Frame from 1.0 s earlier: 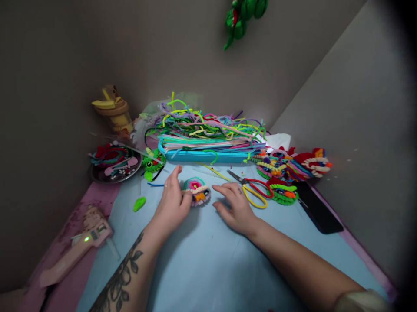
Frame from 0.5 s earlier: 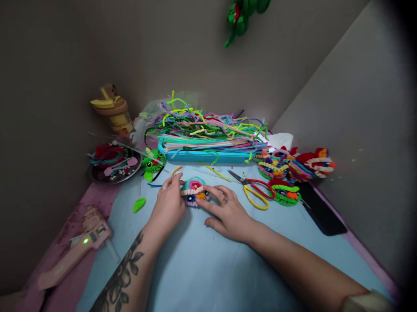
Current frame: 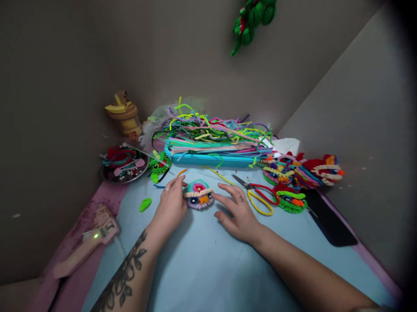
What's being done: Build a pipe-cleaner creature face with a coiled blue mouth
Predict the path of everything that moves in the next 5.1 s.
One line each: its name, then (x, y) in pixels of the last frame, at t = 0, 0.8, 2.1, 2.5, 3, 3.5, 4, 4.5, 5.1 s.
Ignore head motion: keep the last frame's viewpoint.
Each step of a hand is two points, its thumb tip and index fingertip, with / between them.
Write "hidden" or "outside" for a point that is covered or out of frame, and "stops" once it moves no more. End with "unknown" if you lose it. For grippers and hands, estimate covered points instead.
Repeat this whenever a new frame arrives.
pink pipe cleaner: hidden hidden (211, 123) (242, 68) (161, 184) (211, 110) hidden hidden hidden
left hand: (179, 199)/(186, 177) (177, 185)/(181, 178) (170, 184)/(170, 177) (175, 186)/(177, 182) (164, 182)/(175, 187) (161, 178)/(159, 168) (161, 179)/(161, 178) stops
right hand: (218, 212)/(212, 197) (223, 203)/(227, 209) (222, 122)/(224, 123) (232, 100)/(232, 105) (205, 201)/(205, 209) (232, 125)/(227, 123) (202, 152)/(192, 146) (203, 133)/(200, 131) (184, 147)/(177, 139)

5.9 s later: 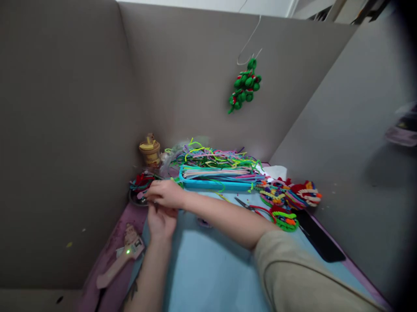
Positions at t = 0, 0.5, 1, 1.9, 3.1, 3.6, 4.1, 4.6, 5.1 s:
light blue pipe cleaner: (175, 180) (153, 210) (182, 201) (180, 229) (188, 233) (188, 233) (190, 237) (190, 235) (184, 237)
translucent tapered rod: hidden hidden hidden (225, 199) (212, 214) (210, 210) (209, 213) (206, 223) (209, 224)
left hand: (153, 195)/(165, 190) (139, 197)/(148, 191) (189, 208)/(174, 194) (219, 225)/(221, 225) (224, 228)/(229, 223) (224, 228)/(228, 224) (229, 230)/(229, 221) (223, 222)/(226, 225) (226, 227)/(229, 226)
right hand: (150, 199)/(145, 199) (178, 229)/(169, 231) (231, 215)/(227, 217) (232, 204)/(225, 201) (231, 219)/(230, 213) (232, 220)/(225, 215) (234, 221)/(227, 218) (232, 227)/(225, 225) (229, 226)/(226, 228)

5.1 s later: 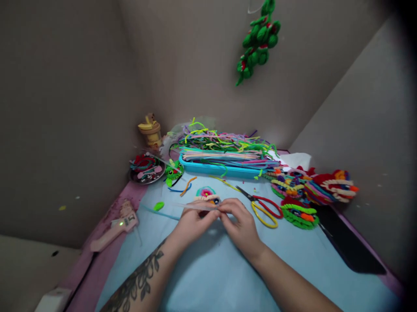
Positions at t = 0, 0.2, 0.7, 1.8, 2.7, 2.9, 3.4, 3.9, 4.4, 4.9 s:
light blue pipe cleaner: (170, 217) (168, 218) (180, 211) (170, 206) (160, 213) (173, 204) (171, 216) (169, 203) (158, 212) (169, 192)
translucent tapered rod: (199, 207) (196, 205) (210, 231) (218, 240) (199, 226) (211, 242) (212, 258) (214, 258) (189, 221) (211, 209)
small green leaf-shaped piece: (159, 206) (159, 206) (161, 203) (172, 183) hidden hidden hidden hidden hidden hidden
left hand: (218, 212)/(222, 211) (213, 206)/(217, 208) (217, 234)/(216, 236) (221, 231)/(215, 231) (212, 217)/(215, 216) (220, 232)/(222, 230) (225, 237)/(222, 234) (225, 242)/(216, 237) (207, 217)/(213, 218) (198, 198)/(199, 202)
right hand: (222, 211)/(218, 213) (219, 214)/(216, 207) (161, 200)/(157, 199) (169, 186)/(167, 181) (194, 179)/(193, 183) (193, 189)/(191, 193) (167, 192)/(163, 194) (152, 204)/(151, 205) (183, 171)/(184, 171) (213, 217)/(206, 218)

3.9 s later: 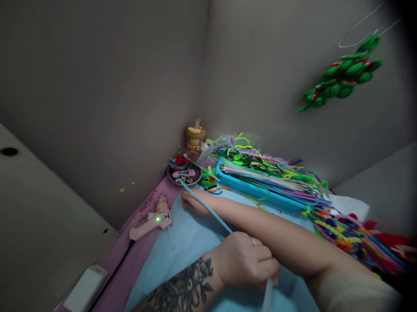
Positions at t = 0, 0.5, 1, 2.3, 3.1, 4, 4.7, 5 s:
pastel pipe-cleaner creature face: (240, 217) (240, 217) (240, 217) (239, 202) (243, 202) stops
light blue pipe cleaner: (212, 211) (206, 219) (220, 201) (196, 221) (212, 229) (217, 229) (228, 216) (224, 219)
translucent tapered rod: (268, 293) (241, 240) (257, 232) (245, 226) (251, 224) (243, 222) (250, 228) (253, 215)
left hand: (286, 280)/(269, 269) (266, 243)/(270, 246) (249, 217)/(247, 220) (244, 216)/(239, 221) (267, 243)/(262, 238) (262, 239)/(264, 240) (263, 240)/(271, 244) (257, 235)/(260, 236)
right hand: (187, 205)/(185, 206) (232, 182)/(233, 183) (254, 241)/(246, 239) (254, 215)/(252, 204) (272, 241)/(264, 234) (272, 242)/(269, 237) (276, 240)/(273, 238) (275, 233)/(269, 228)

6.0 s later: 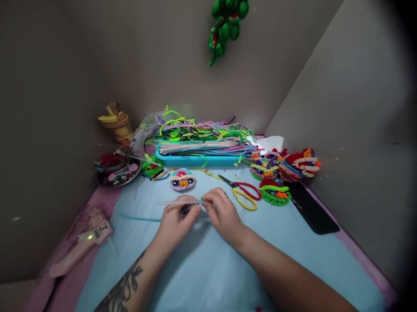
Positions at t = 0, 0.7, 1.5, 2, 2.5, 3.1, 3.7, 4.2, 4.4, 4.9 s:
light blue pipe cleaner: (153, 219) (155, 209) (153, 205) (154, 208) (154, 209) (151, 207) (154, 211) (149, 224) (149, 226) (146, 231)
translucent tapered rod: (180, 203) (177, 210) (185, 192) (178, 198) (177, 202) (176, 195) (178, 198) (181, 193) (181, 193) (180, 198)
left hand: (198, 206)/(200, 205) (198, 209)/(199, 211) (194, 208)/(196, 212) (197, 208)/(198, 208) (196, 205)/(197, 207) (192, 201)/(191, 205) (195, 205)/(198, 201) (198, 204)/(197, 205) (199, 203)/(197, 206) (194, 200)/(193, 201)
right hand: (207, 202)/(201, 201) (207, 208)/(201, 206) (203, 205)/(204, 208) (206, 204)/(203, 203) (205, 204)/(201, 205) (204, 201)/(198, 197) (202, 205)/(201, 209) (204, 200)/(203, 205) (204, 201)/(201, 204) (201, 205)/(198, 197)

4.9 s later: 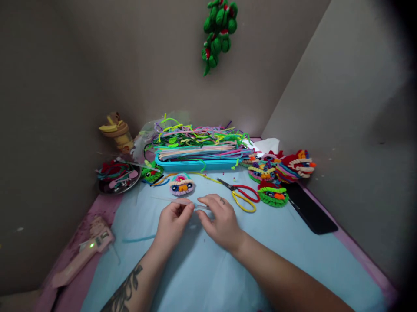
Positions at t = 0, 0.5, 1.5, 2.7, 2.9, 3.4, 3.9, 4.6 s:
light blue pipe cleaner: (147, 237) (149, 237) (149, 241) (148, 242) (147, 242) (148, 241) (150, 243) (199, 207)
right hand: (200, 210)/(197, 202) (201, 210)/(199, 210) (204, 208)/(200, 213) (202, 210)/(198, 211) (202, 209)/(198, 212) (202, 208)/(199, 210) (207, 203)/(204, 206) (205, 208)/(203, 214)

